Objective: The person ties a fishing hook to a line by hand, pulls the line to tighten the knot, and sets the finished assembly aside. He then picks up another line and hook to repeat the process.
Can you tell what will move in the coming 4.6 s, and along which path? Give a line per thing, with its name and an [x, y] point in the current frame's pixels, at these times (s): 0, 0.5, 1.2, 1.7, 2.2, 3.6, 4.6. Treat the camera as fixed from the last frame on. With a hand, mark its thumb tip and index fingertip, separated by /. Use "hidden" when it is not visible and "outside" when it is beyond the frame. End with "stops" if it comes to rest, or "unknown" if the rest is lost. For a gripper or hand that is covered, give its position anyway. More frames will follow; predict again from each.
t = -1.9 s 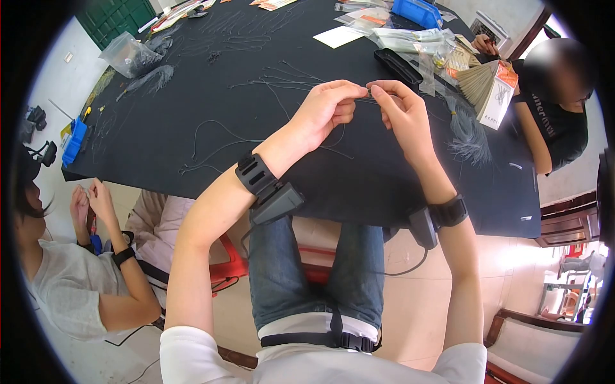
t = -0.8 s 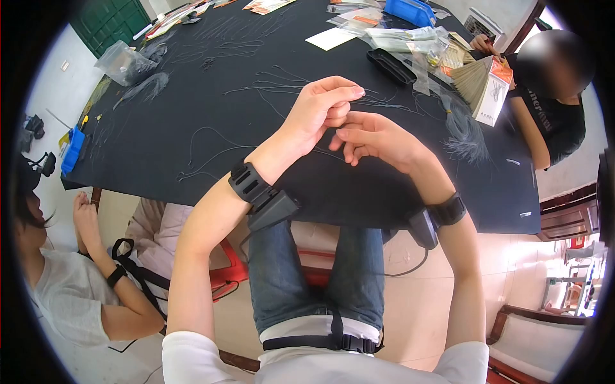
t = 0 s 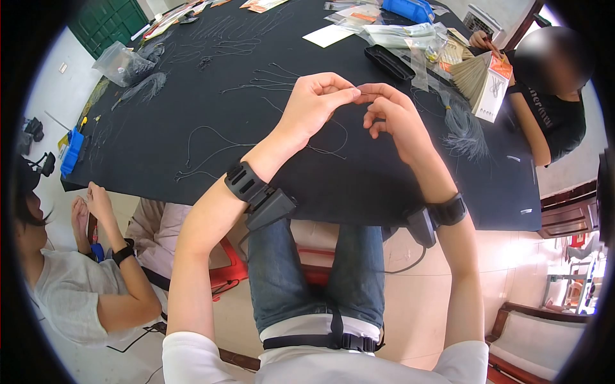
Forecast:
thin gray fishing line with hook: [344, 134] [344, 135] [346, 115] [360, 110] [368, 115] [357, 134] [368, 140]
left hand: [356, 91]/[357, 93] [355, 91]/[356, 94] [339, 70]/[347, 72] [359, 98]/[360, 101] [346, 97]/[346, 100] [360, 105]/[361, 102] [357, 100]/[361, 94]
right hand: [370, 102]/[358, 94] [367, 92]/[360, 97] [335, 142]/[316, 155] [399, 80]/[387, 81] [421, 77]/[415, 86] [379, 90]/[382, 121] [384, 90]/[381, 111]

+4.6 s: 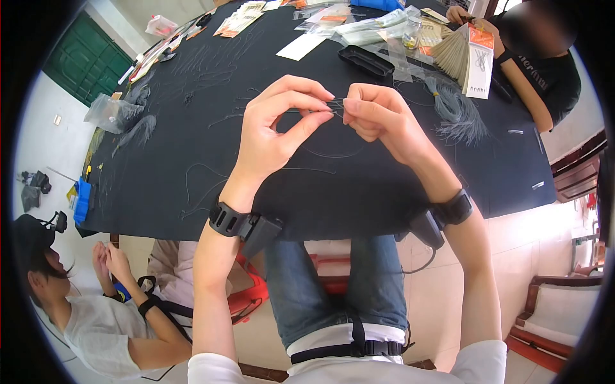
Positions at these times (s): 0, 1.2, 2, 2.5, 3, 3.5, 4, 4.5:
thin gray fishing line with hook: [344, 156] [345, 166] [357, 125] [353, 161] [352, 161] [351, 140] [349, 154] [347, 160]
left hand: [325, 116]/[327, 110] [326, 119]/[327, 114] [327, 104]/[325, 110] [322, 106]/[321, 110] [324, 108]/[325, 110] [319, 104]/[319, 102] [329, 115]/[331, 111] [329, 117]/[332, 114]
right hand: [349, 100]/[353, 121] [343, 105]/[347, 127] [384, 82]/[382, 91] [334, 104]/[336, 117] [335, 107]/[334, 109] [353, 90]/[347, 103] [352, 109]/[354, 123] [348, 113]/[354, 126]

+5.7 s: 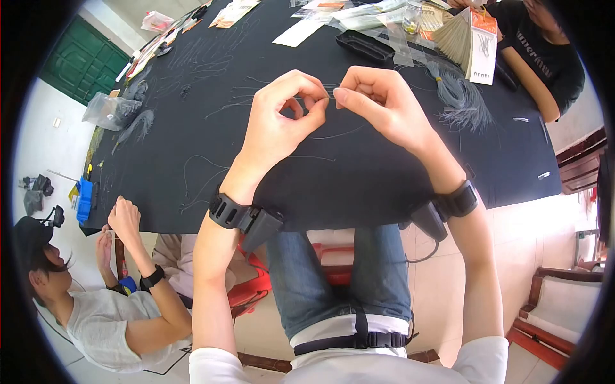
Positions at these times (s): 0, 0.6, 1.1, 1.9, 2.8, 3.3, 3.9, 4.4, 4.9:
thin gray fishing line with hook: [344, 133] [347, 134] [344, 137] [345, 140] [336, 148] [344, 137] [349, 137] stops
left hand: [325, 108]/[322, 102] [328, 114]/[328, 110] [316, 97]/[317, 94] [330, 114]/[332, 110] [315, 89]/[318, 87] [325, 104]/[326, 101] [334, 113]/[330, 111] [334, 113]/[332, 109] [339, 115]/[337, 111]
right hand: [339, 95]/[345, 106] [339, 88]/[343, 98] [333, 99]/[342, 106] [341, 84]/[339, 95] [328, 101]/[336, 107] [338, 92]/[339, 101] [339, 94]/[336, 106] [333, 102]/[329, 109] [340, 83]/[332, 95]

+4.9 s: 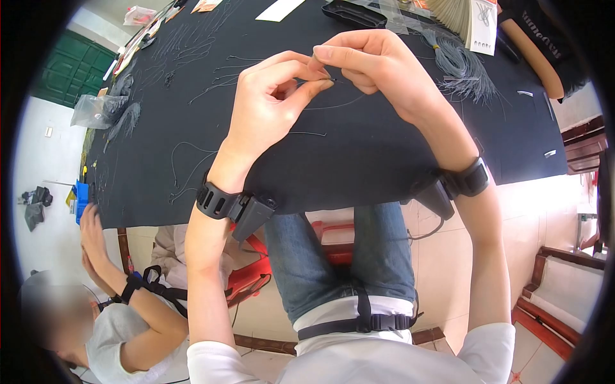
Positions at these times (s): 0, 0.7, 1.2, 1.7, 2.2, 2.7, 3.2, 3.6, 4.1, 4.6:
thin gray fishing line with hook: [340, 106] [344, 95] [342, 92] [364, 44] [404, 15] hidden hidden hidden hidden hidden
bundle of gray fishing lines: [465, 74] [465, 74] [465, 74] [465, 74] [465, 74] [465, 74] [465, 74] [460, 75] [460, 76] [454, 65]
left hand: [324, 86]/[321, 80] [321, 83]/[320, 80] [311, 75]/[314, 74] [255, 42]/[259, 42] [259, 47]/[267, 47] [278, 51]/[281, 55] [286, 54]/[290, 59] [294, 59]/[296, 64] [297, 60]/[298, 66] [325, 80]/[328, 82]
right hand: [320, 49]/[314, 64] [332, 52]/[324, 59] [328, 61]/[324, 69] [357, 16]/[346, 26] outside [408, 9]/[405, 5] [431, 20]/[424, 15] [453, 69]/[455, 65] [453, 57]/[451, 55] [424, 27]/[432, 28]

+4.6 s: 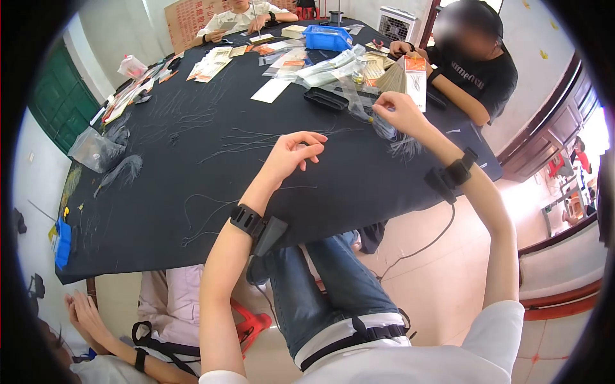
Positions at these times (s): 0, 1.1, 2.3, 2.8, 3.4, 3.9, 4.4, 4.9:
bundle of gray fishing lines: [392, 130] [379, 132] [412, 127] [395, 120] stops
thin gray fishing line: hidden hidden [464, 73] [379, 89] [328, 145] [336, 149] [342, 149] [346, 146]
left hand: [320, 148]/[321, 149] [367, 144]/[365, 146] [404, 131]/[403, 132] [372, 133]/[371, 135] [293, 112]/[299, 112] [290, 117]/[295, 117] [296, 124]/[300, 126] [306, 131]/[309, 134]
right hand: [375, 108]/[379, 107] [376, 112]/[383, 113] [501, 15]/[495, 20] [365, 53]/[361, 67] [296, 112]/[292, 119] [316, 116]/[317, 127] [331, 128]/[332, 137] [329, 123]/[325, 129]

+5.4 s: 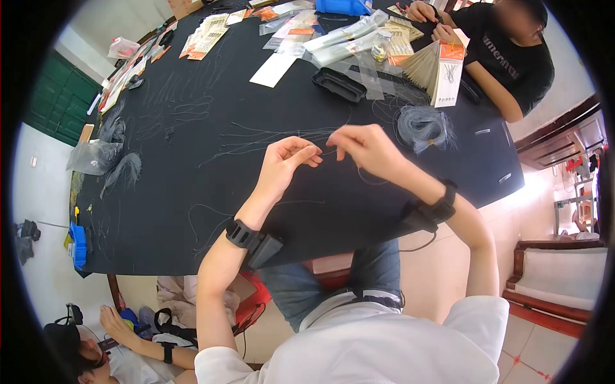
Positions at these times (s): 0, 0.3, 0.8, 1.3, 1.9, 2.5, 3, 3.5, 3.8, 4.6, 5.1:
thin gray fishing line: [358, 168] [361, 132] [352, 145] [273, 136] [310, 155] [335, 148] [325, 138] [326, 143] [329, 145] stops
left hand: [313, 147]/[317, 149] [309, 145]/[314, 148] [304, 143]/[309, 146] [204, 139]/[210, 135] [262, 156]/[258, 155] [330, 151]/[331, 153] [316, 138]/[315, 146] [323, 139]/[323, 141] [324, 140]/[329, 142] [321, 142]/[322, 148] [319, 140]/[320, 146]
right hand: [338, 139]/[335, 144] [399, 81]/[389, 93] [427, 89]/[428, 61] [331, 129]/[330, 150] [326, 150]/[327, 167] [335, 139]/[337, 159] [340, 133]/[339, 143] [334, 147]/[333, 146] [333, 150]/[335, 146] [332, 149]/[331, 146] [559, 280]/[590, 238]

